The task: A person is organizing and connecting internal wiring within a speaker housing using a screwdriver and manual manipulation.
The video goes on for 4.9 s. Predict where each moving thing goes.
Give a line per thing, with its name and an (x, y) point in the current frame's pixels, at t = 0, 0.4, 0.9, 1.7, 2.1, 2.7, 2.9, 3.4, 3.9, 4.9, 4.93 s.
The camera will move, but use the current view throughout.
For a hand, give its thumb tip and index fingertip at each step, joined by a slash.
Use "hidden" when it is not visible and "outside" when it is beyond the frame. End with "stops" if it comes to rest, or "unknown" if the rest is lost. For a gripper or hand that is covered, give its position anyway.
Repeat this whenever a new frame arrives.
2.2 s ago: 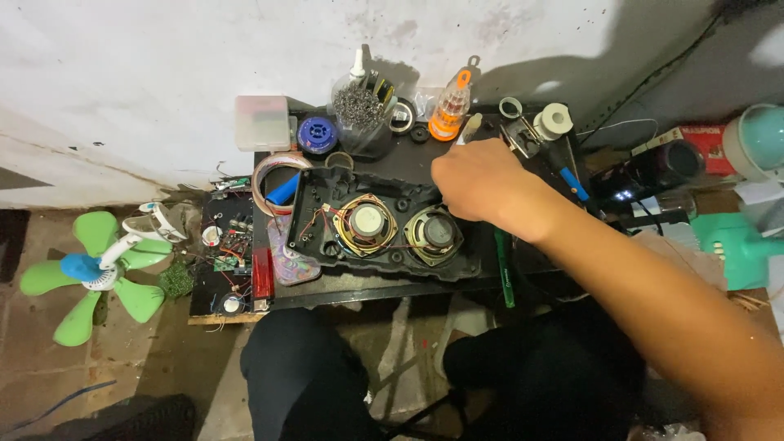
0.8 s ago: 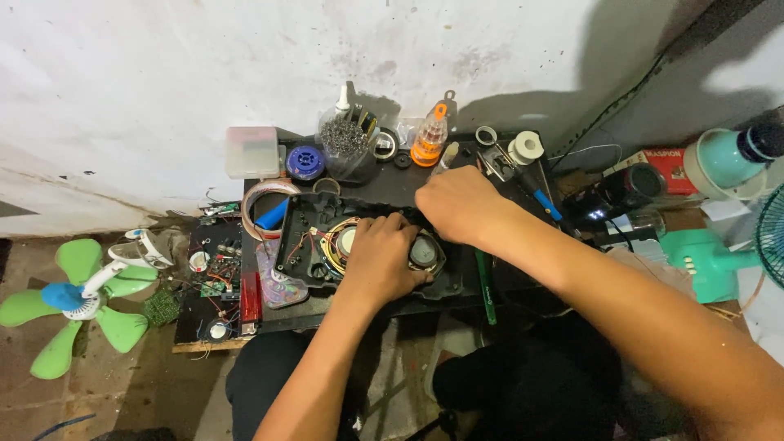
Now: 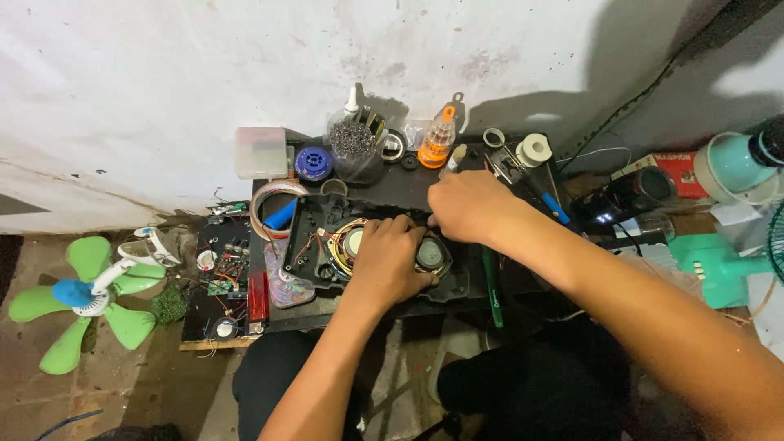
screwdriver with dark handle and red collar: hidden hidden (496, 205) (490, 187) (484, 189) (486, 184) stops
left hand: (428, 281)/(421, 233) (419, 279)/(412, 225) (408, 238)/(405, 210) (409, 235)/(405, 213) (389, 210)/(390, 202) (309, 173)/(306, 166) (279, 172)/(278, 165) (279, 172)/(281, 165) (281, 177)/(282, 168) (431, 261)/(428, 212) (431, 259)/(427, 211)
right hand: (443, 212)/(455, 219) (450, 218)/(460, 217) (493, 214)/(493, 208) (468, 194)/(477, 199) (466, 196)/(471, 194) (468, 191)/(475, 189) (474, 188)/(484, 186) (471, 195)/(475, 186) (474, 195)/(474, 187) (494, 192)/(496, 181) (496, 190)/(499, 178)

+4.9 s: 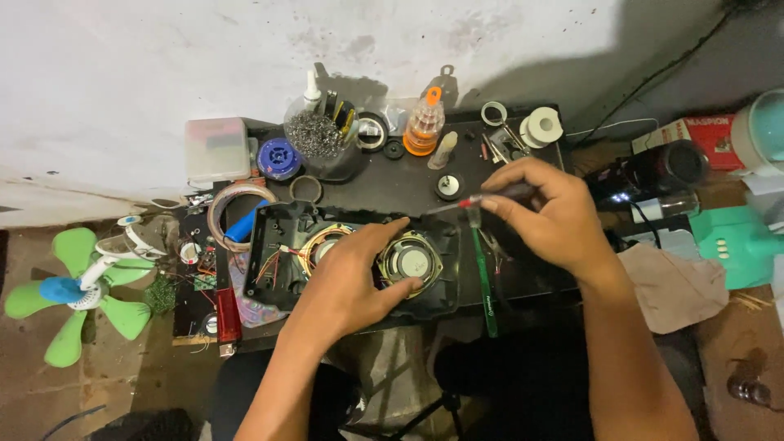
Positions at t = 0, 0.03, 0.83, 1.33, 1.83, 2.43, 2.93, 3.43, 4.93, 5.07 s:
screwdriver with dark handle and red collar: (480, 200) (483, 195) (525, 151) (476, 177) (478, 164) (477, 211) (473, 214) (469, 214) (448, 217) (446, 214)
right hand: (486, 200)/(490, 186) (489, 197)/(493, 183) (511, 145)/(504, 158) (464, 181)/(462, 175) (465, 166)/(466, 168) (472, 210)/(467, 204) (464, 216)/(458, 211) (457, 216)/(453, 211) (424, 221)/(443, 209) (427, 223)/(434, 207)

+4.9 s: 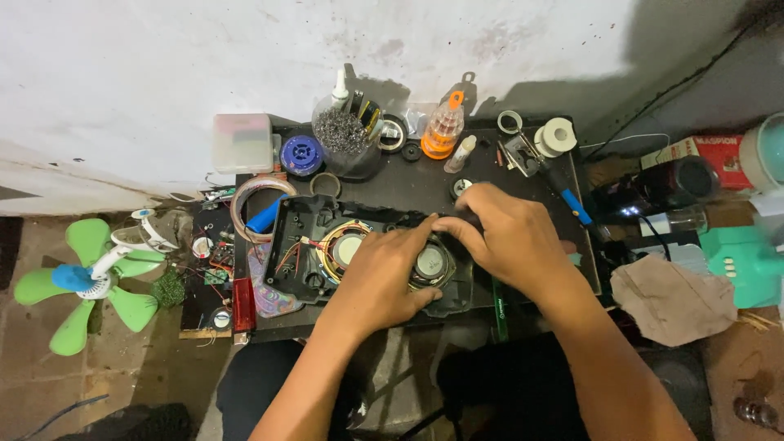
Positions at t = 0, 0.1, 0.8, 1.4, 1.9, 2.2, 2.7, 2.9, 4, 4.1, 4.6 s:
right hand: (442, 220)/(460, 210) (445, 222)/(453, 206) (435, 216)/(450, 211) (435, 218)/(447, 202) (439, 221)/(446, 210) (441, 221)/(446, 212) (439, 214)/(454, 211) (447, 223)/(450, 213) (432, 216)/(450, 218) (433, 216)/(450, 213) (442, 230)/(441, 228)

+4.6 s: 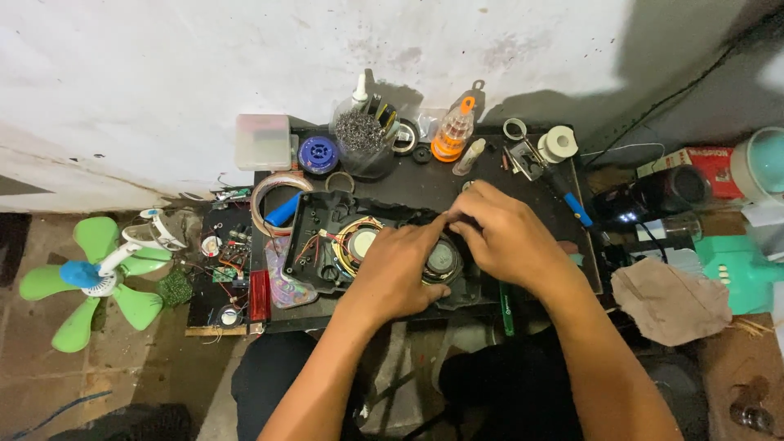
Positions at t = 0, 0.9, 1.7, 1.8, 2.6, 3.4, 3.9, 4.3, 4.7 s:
screwdriver with dark handle and red collar: hidden hidden (467, 211) (467, 209) (479, 207) (498, 189) (470, 189) (474, 192) (478, 189)
left hand: (438, 295)/(441, 218) (437, 294)/(440, 223) (434, 293)/(436, 214) (433, 293)/(435, 215) (432, 292)/(438, 213) (425, 230)/(428, 202) (421, 224)/(424, 200) stops
right hand: (454, 225)/(454, 222) (453, 213)/(460, 211) (456, 215)/(460, 206) (458, 218)/(464, 208) (462, 212)/(464, 199) (485, 195)/(481, 186) (470, 195)/(472, 189) (470, 196)/(476, 193) (472, 195)/(481, 192)

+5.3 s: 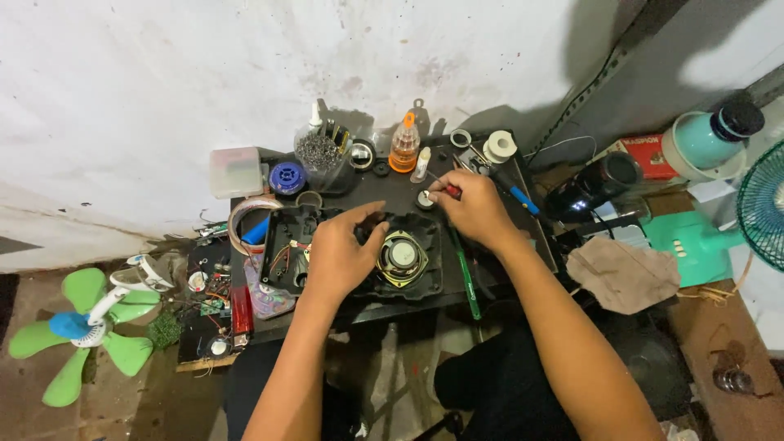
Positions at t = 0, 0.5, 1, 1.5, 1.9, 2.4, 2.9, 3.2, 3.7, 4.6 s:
screwdriver with dark handle and red collar: (452, 190) (447, 214) (438, 210) (452, 219) (422, 247) (417, 248) (420, 217) (428, 208) (450, 190) (446, 193)
left hand: (385, 228)/(382, 205) (417, 228)/(414, 210) (395, 217)/(391, 213) (272, 176)/(271, 173) (215, 181)/(221, 177) (222, 181)/(228, 176) (326, 201)/(323, 194) (340, 206)/(334, 199) (304, 240)/(300, 230) (350, 246)/(353, 233)
right hand: (433, 196)/(434, 188) (414, 218)/(416, 218) (431, 230)/(425, 202) (435, 231)/(429, 216) (408, 264)/(396, 238) (406, 271)/(394, 238) (423, 228)/(410, 207) (429, 214)/(428, 198) (447, 201)/(439, 184) (441, 204)/(433, 190)

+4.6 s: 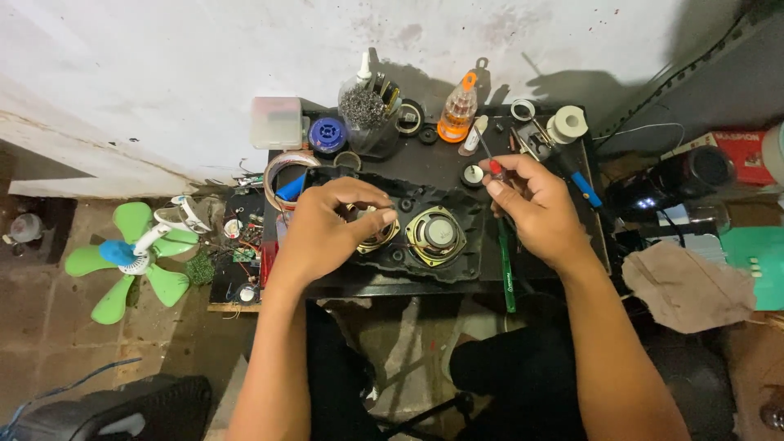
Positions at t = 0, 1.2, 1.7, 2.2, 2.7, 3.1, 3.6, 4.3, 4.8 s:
screwdriver with dark handle and red collar: (499, 170) (497, 179) (490, 206) (488, 189) (480, 187) (478, 187) (472, 187) (466, 190) (460, 196)
left hand: (385, 217)/(390, 203) (326, 200)/(325, 191) (415, 209)/(418, 201) (350, 168)/(350, 160) (331, 157)/(326, 153) (332, 158)/(326, 154) (335, 159)/(327, 154) (347, 173)/(343, 168) (345, 171)/(342, 166)
right hand: (491, 183)/(484, 166) (490, 194)/(482, 177) (489, 218)/(485, 197) (469, 197)/(480, 180) (464, 193)/(468, 182) (461, 189)/(466, 178) (453, 191)/(461, 178) (458, 196)/(452, 179) (459, 187)/(462, 183)

